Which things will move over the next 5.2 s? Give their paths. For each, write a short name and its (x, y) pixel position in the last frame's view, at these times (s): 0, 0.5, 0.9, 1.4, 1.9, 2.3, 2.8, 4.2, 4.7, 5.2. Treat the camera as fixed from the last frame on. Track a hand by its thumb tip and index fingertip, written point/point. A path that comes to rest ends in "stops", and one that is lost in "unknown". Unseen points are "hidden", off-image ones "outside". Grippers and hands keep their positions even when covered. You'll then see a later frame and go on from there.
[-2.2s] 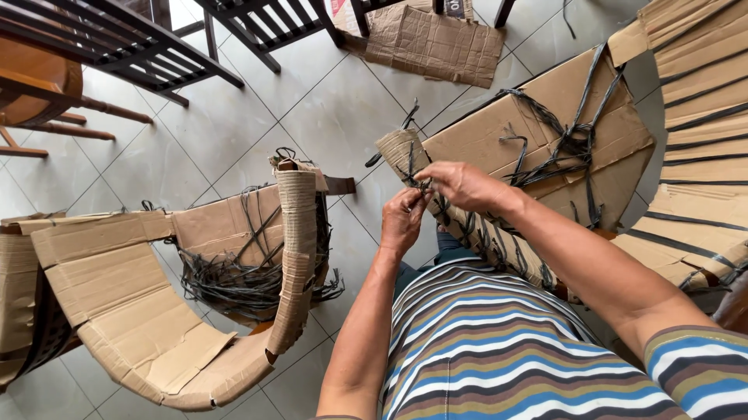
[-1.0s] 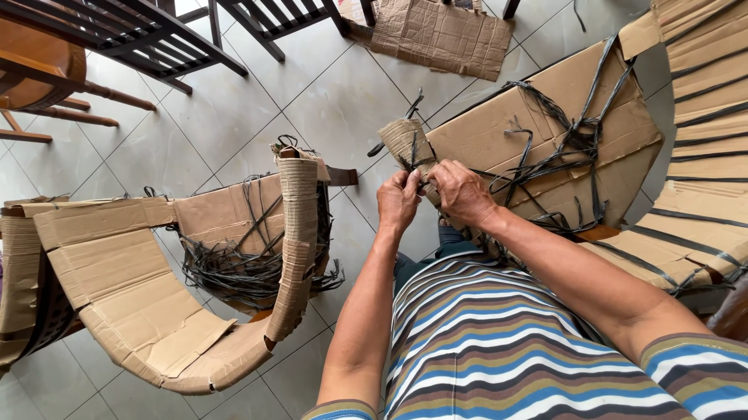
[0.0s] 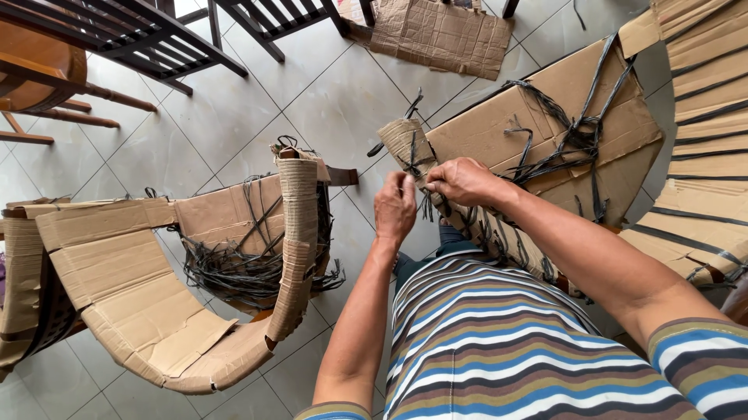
black plastic tying strip: (423, 187) (424, 185) (434, 182) (432, 181) (426, 178) (421, 182) (423, 173) (418, 171) stops
left hand: (410, 179)/(410, 178) (421, 192)/(417, 201) (411, 194)/(416, 207) (423, 180)/(423, 177) (429, 182)/(428, 181) (428, 186)/(430, 185) (432, 186)/(435, 183) (419, 171)/(420, 172) (423, 185)/(404, 162) (417, 187)/(407, 166)
right hand: (429, 187)/(432, 193) (427, 175)/(434, 179) (452, 165)/(455, 174) (445, 169)/(449, 175) (420, 161)/(423, 167) (417, 175)/(410, 175) (425, 167)/(417, 163) (423, 178)/(422, 180) (426, 174)/(421, 173) (426, 181)/(425, 179)

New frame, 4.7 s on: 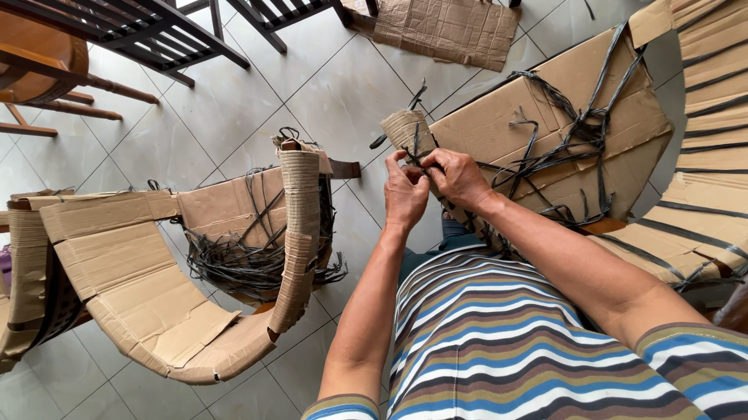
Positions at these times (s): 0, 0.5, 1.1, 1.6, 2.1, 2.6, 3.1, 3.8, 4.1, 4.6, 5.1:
black plastic tying strip: (421, 168) (419, 170) (421, 178) (425, 177) (430, 178) (433, 176) (431, 178) (439, 163) (442, 156) stops
black plastic tying strip: (528, 149) (528, 149) (528, 149) (528, 149) (528, 149) (528, 149) (528, 149) (528, 149) (528, 149) (517, 158) (592, 72)
left hand: (424, 178)/(406, 155) (418, 181)/(408, 160) (421, 180)/(421, 176) (419, 184)/(419, 187) (418, 191)/(419, 191) (427, 173)/(425, 173) (426, 177)/(425, 175) (446, 137)/(445, 130) (444, 138)/(447, 131) (443, 135)/(447, 130) (443, 142)/(446, 135)
right hand: (428, 168)/(422, 166) (427, 174)/(427, 173) (428, 173)/(425, 175) (430, 173)/(429, 173) (443, 173)/(442, 173) (441, 176)/(440, 176) (441, 175)/(441, 176) (530, 171)/(526, 169) (514, 179)/(511, 176) (512, 152)/(515, 146) (607, 98)/(588, 83)

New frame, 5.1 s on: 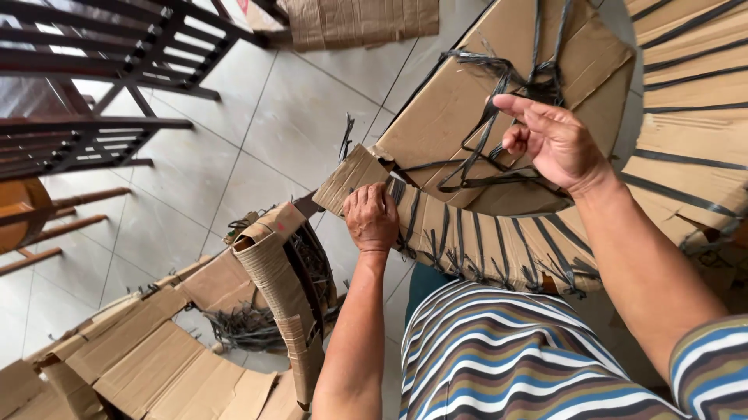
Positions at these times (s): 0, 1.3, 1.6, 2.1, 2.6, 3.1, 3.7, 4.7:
black plastic tying strip: (489, 126) (374, 337) (437, 355) (505, 383) (646, 379) outside outside outside
left hand: (384, 193)/(384, 186) (286, 295)/(315, 293) (310, 346)/(332, 343) (359, 379)/(377, 378) (403, 364)/(425, 357) (451, 335)/(477, 336) outside outside
right hand: (527, 116)/(503, 98) (486, 251)/(488, 267) (573, 225)/(567, 241) (680, 255)/(663, 251) outside outside outside outside

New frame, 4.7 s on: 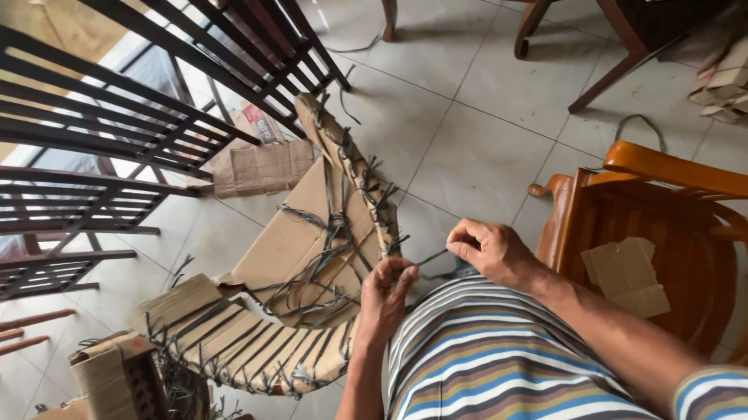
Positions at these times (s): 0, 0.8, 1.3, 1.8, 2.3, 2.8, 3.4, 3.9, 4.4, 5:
black plastic tying strip: (432, 258) (395, 250) (414, 193) (457, 95) (383, 146) (373, 139) (359, 127) (347, 131) (334, 122) (330, 123)
left hand: (413, 266)/(415, 271) (369, 265)/(374, 278) (331, 285)/(338, 290) (336, 207)/(343, 209) (335, 187)/(342, 189) (346, 175)/(355, 176) (305, 166)/(310, 164) (332, 124)/(335, 125) (345, 125)/(347, 122) (329, 117)/(339, 129)
right hand: (450, 247)/(453, 247) (414, 234)/(418, 237) (419, 185)/(421, 188) (432, 75)/(434, 78) (384, 142)/(386, 143) (383, 163)/(387, 166) (377, 124)/(386, 133) (345, 116)/(350, 120) (329, 109)/(328, 111) (340, 120)/(332, 117)

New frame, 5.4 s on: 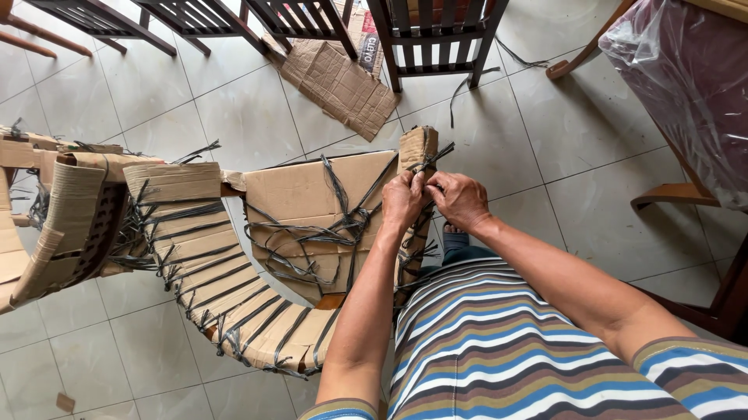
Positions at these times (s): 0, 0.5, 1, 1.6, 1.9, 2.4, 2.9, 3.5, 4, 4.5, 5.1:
left hand: (421, 175)/(422, 187) (422, 176)/(422, 179) (436, 201)/(423, 190) (411, 195)/(404, 201) (425, 183)/(430, 188) (438, 190)/(435, 184) (433, 195)/(430, 192) (428, 182)/(428, 182) (420, 178)/(419, 173) (425, 189)/(412, 169) (424, 194)/(413, 169)
right hand: (428, 187)/(430, 184) (430, 191)/(430, 195) (432, 188)/(428, 189) (452, 188)/(450, 192) (467, 189)/(466, 193) (431, 176)/(433, 184) (429, 177)/(430, 184) (433, 177)/(432, 184) (430, 182)/(430, 183) (431, 183)/(427, 179) (427, 182)/(424, 177)

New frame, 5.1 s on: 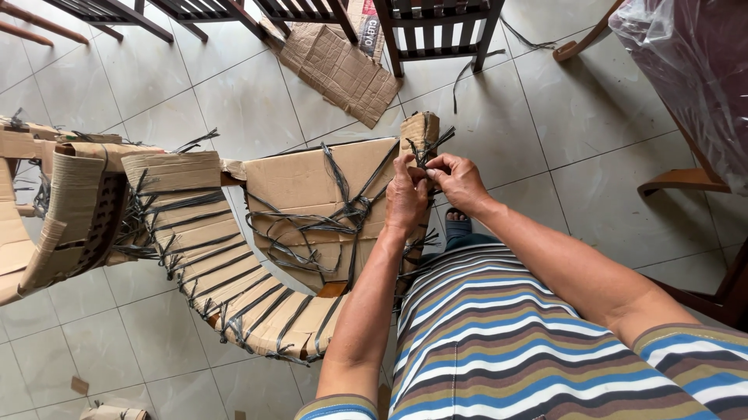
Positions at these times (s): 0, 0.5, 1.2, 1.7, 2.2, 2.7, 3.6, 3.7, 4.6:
left hand: (424, 182)/(414, 157) (424, 182)/(412, 156) (422, 177)/(419, 175) (423, 183)/(424, 176) (426, 181)/(420, 178) (423, 182)/(419, 179) (414, 187)/(412, 185) (414, 188)/(412, 185) (418, 252)/(401, 236)
right hand: (428, 170)/(425, 165) (429, 178)/(422, 171) (430, 177)/(426, 177) (429, 176)/(427, 177) (426, 175)/(425, 176) (426, 175)/(425, 175) (433, 170)/(436, 173) (435, 168)/(437, 173) (556, 259)/(557, 264)

